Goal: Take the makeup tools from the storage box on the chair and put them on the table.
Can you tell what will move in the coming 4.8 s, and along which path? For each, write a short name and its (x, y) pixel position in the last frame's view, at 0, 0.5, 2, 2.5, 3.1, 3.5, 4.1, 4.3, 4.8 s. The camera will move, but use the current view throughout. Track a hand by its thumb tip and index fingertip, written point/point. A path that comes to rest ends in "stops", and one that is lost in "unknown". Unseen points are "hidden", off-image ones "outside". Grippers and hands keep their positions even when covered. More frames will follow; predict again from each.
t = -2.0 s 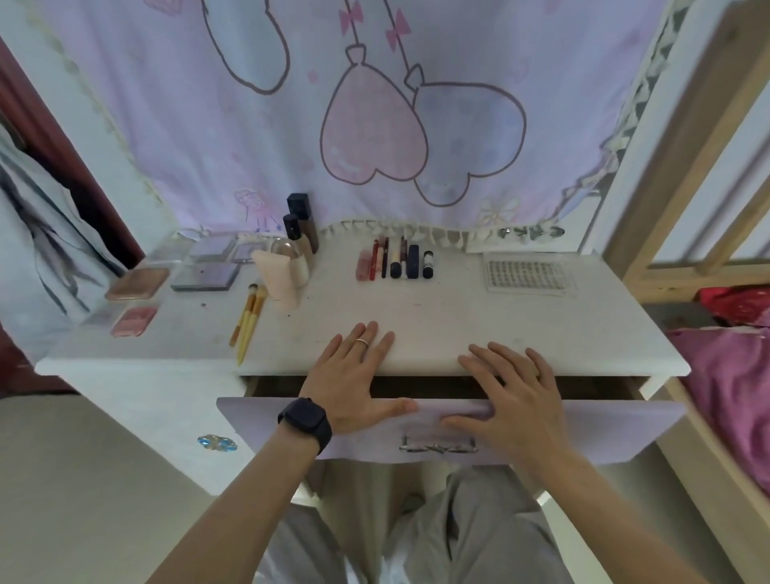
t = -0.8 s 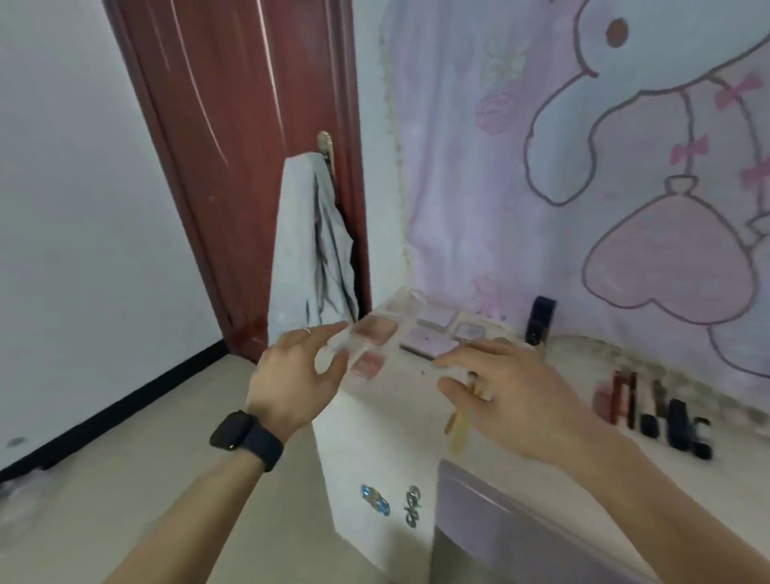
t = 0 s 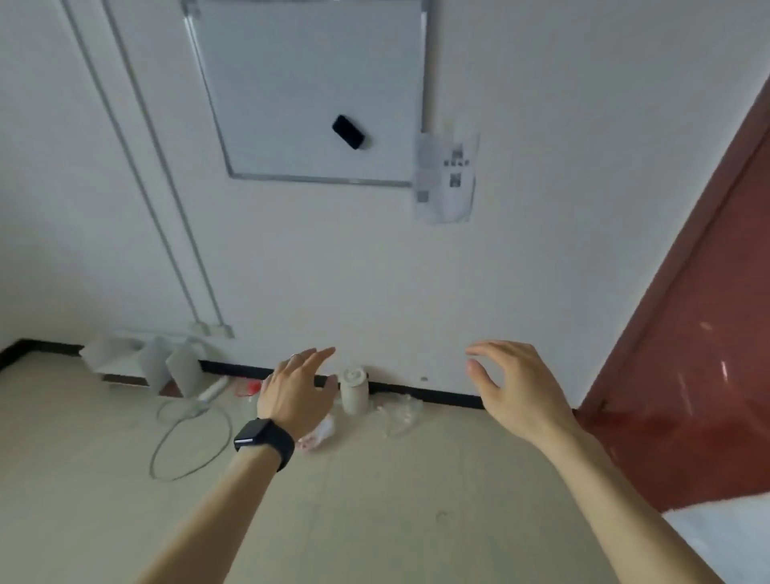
left hand: (333, 374)/(332, 344) outside outside outside outside outside outside outside outside
right hand: (471, 363)/(465, 352) (150, 294)/(144, 289) outside outside outside outside outside outside outside

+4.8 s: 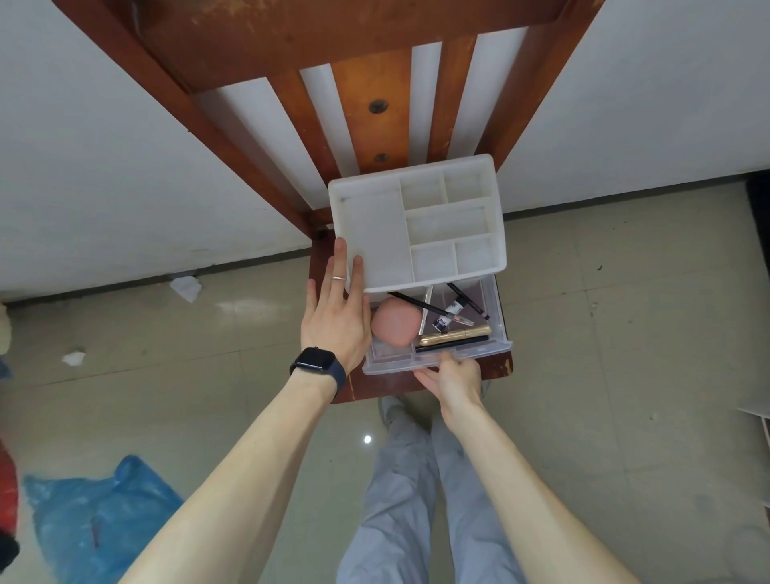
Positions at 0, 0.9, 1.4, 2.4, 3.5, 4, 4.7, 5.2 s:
round pink compact: (396, 321) (401, 316) (400, 328) (284, 423) hidden hidden hidden hidden
long black makeup pencil: (422, 305) (422, 305) (412, 316) (412, 338) hidden hidden hidden hidden
small white bottle with black cap: (448, 315) (448, 315) (441, 328) (471, 413) hidden hidden hidden hidden
left hand: (364, 297)/(353, 258) (402, 354)/(400, 324) (407, 359)/(402, 314) (315, 407)/(285, 365) unknown
right hand: (440, 357)/(439, 352) (464, 357)/(467, 368) (460, 337)/(454, 316) (469, 355)/(492, 372) unknown

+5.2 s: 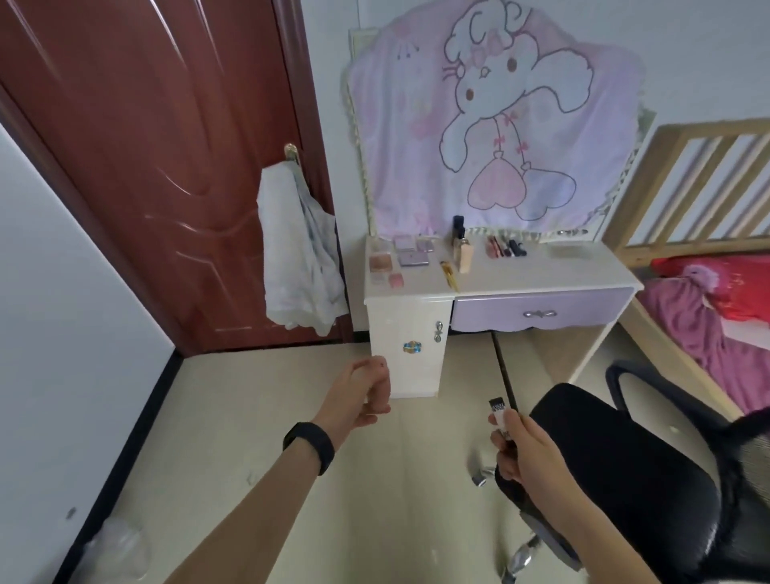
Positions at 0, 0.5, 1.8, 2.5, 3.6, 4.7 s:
round pink compact: (379, 385) (396, 279) (422, 272) (422, 273) (425, 272) hidden
long black makeup pencil: (504, 373) (484, 274) (483, 238) (481, 224) (480, 226) hidden
small white bottle with black cap: (500, 415) (482, 294) (479, 252) (476, 240) (476, 236) hidden
left hand: (386, 365)/(381, 364) (411, 282)/(393, 276) (427, 277)/(422, 268) (427, 279)/(422, 268) (425, 278)/(424, 265) (605, 377)/(639, 382)
right hand: (501, 414)/(486, 428) (483, 298)/(474, 306) (480, 252)/(482, 264) (478, 244)/(481, 246) (481, 242)/(482, 242) (612, 424)/(629, 421)

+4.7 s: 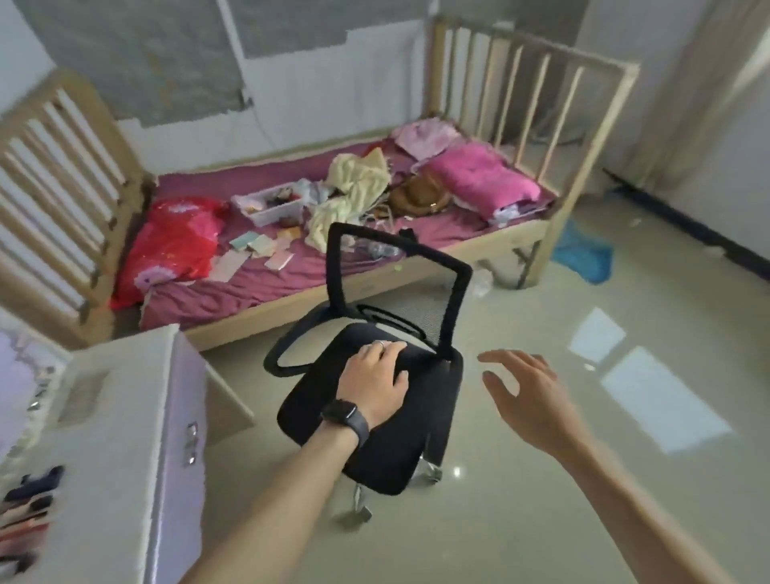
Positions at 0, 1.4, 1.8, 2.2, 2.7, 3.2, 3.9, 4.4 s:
left hand: (405, 370)/(402, 342) outside outside outside outside outside outside outside
right hand: (485, 372)/(475, 358) outside outside outside outside outside outside outside

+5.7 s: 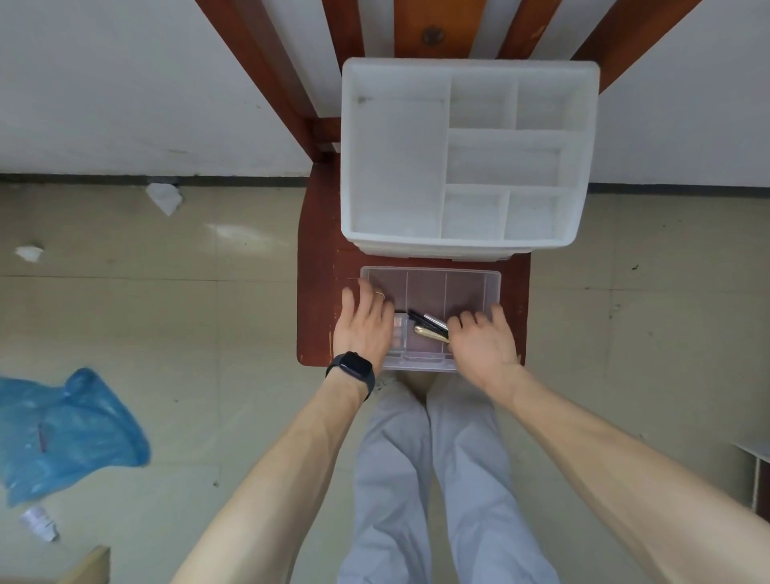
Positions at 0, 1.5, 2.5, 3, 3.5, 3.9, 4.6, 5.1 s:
nine-pan eyeshadow palette: (396, 332) (302, 502) outside outside outside outside outside outside
gold and silver makeup tubes: (433, 330) (435, 327) outside hidden outside outside outside outside
left hand: (375, 318)/(377, 304) (298, 521)/(296, 530) outside unknown
right hand: (466, 341)/(463, 333) (454, 354)/(464, 337) outside unknown

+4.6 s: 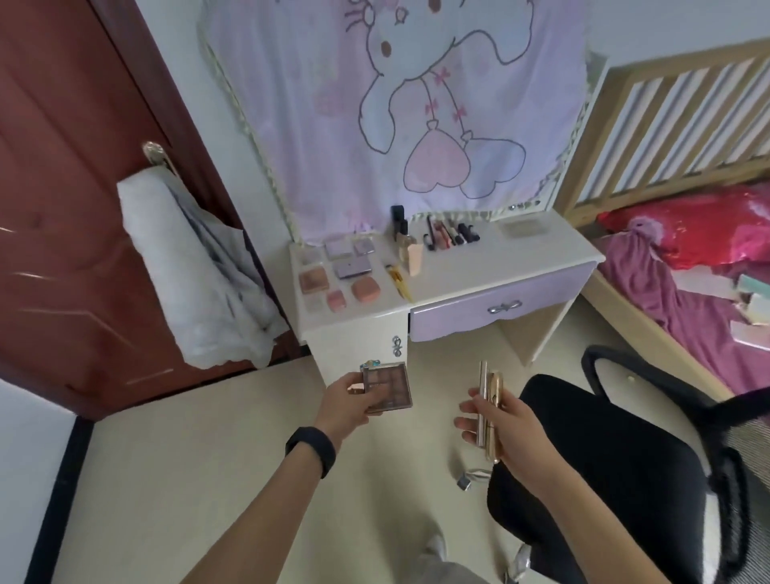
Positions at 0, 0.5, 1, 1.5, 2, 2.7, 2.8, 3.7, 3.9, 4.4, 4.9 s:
nine-pan eyeshadow palette: (387, 387) (360, 294) (362, 262) (380, 253) (383, 252) (386, 255) (386, 255) (384, 254) (384, 254) (384, 254) hidden
gold and silver makeup tubes: (490, 409) (444, 293) (433, 276) (461, 254) (474, 230) (477, 224) (477, 225) (475, 227) (475, 227) (475, 227) hidden
left hand: (388, 387)/(380, 381) (355, 292)/(356, 289) (358, 254)/(358, 257) (378, 246)/(370, 250) (374, 241)/(368, 240) (379, 245)/(377, 243) (378, 245)/(377, 242) (377, 235)/(373, 233) (375, 229)/(374, 229) (434, 244)/(443, 242) outside
right hand: (475, 399)/(468, 395) (433, 288)/(431, 290) (423, 271)/(424, 276) (453, 249)/(452, 252) (467, 234)/(467, 236) (475, 226)/(476, 230) (476, 225)/(479, 227) (474, 223)/(473, 222) (466, 218)/(462, 216) (472, 263)/(472, 251) outside

